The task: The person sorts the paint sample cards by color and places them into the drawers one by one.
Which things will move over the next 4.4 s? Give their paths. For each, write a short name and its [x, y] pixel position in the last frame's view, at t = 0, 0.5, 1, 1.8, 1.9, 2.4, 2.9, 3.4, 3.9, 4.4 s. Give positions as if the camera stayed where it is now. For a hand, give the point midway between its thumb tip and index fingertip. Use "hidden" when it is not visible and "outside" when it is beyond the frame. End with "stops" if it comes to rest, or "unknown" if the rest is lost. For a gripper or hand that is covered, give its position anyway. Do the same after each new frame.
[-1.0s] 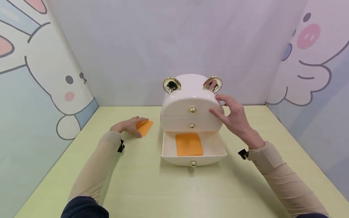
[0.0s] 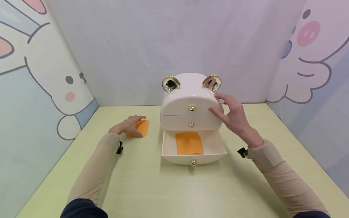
orange paint sample card: [140, 128] [137, 131] [142, 138] [175, 144] [178, 144] [187, 143] [192, 142] stops
left hand: [143, 128] [141, 131] [146, 140] [177, 151] [180, 151] [188, 149] [190, 147] [202, 179] [199, 167] [199, 165]

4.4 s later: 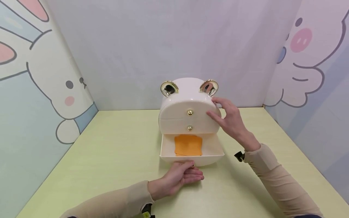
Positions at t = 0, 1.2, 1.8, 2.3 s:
white drawer with gold knob: [192, 151] [190, 146] [189, 142] [189, 141]
left hand: [197, 167] [195, 158] [195, 152] [194, 148]

